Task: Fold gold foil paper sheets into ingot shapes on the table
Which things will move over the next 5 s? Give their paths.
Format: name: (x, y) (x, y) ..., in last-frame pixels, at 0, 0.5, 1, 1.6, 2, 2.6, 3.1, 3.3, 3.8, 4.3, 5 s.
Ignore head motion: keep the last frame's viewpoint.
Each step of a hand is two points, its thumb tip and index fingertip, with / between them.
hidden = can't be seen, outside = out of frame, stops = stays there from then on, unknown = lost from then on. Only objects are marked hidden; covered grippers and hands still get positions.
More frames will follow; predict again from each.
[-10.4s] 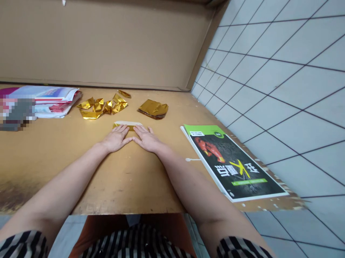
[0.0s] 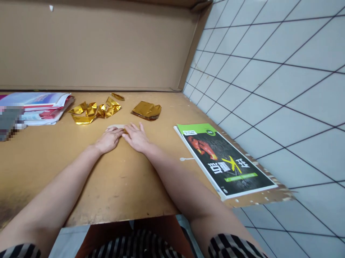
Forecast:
left hand: (119, 137)/(127, 133) (118, 135)/(122, 133) (109, 133)/(112, 133) (109, 134)/(112, 133) (109, 134)/(111, 133) (109, 134)/(112, 133) (116, 134)/(120, 133) (125, 138)/(127, 135) (125, 139)/(128, 134) (120, 137)/(120, 135) (114, 135)/(115, 134)
right hand: (122, 134)/(122, 128) (123, 134)/(123, 128) (128, 134)/(125, 128) (128, 134)/(125, 128) (128, 134)/(124, 129) (128, 136)/(124, 130) (128, 137)/(125, 132) (128, 138)/(126, 132) (122, 139)/(120, 132) (129, 137)/(126, 130) (133, 136)/(129, 130)

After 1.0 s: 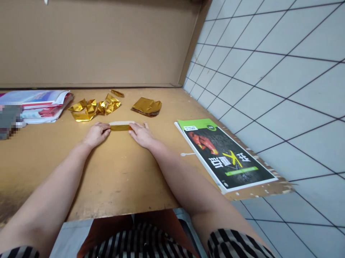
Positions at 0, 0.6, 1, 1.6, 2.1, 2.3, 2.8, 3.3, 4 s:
left hand: (110, 130)/(112, 130) (110, 131)/(112, 130) (110, 131)/(112, 130) (110, 131)/(113, 131) (117, 131)/(121, 130) (126, 135)/(128, 132) (125, 136)/(129, 131) (120, 133)/(121, 132) (115, 132)/(115, 131)
right hand: (129, 130)/(126, 125) (129, 131)/(125, 125) (128, 131)/(125, 126) (129, 133)/(125, 127) (128, 134)/(125, 129) (129, 134)/(126, 129) (123, 136)/(120, 129) (130, 134)/(127, 127) (133, 133)/(130, 127)

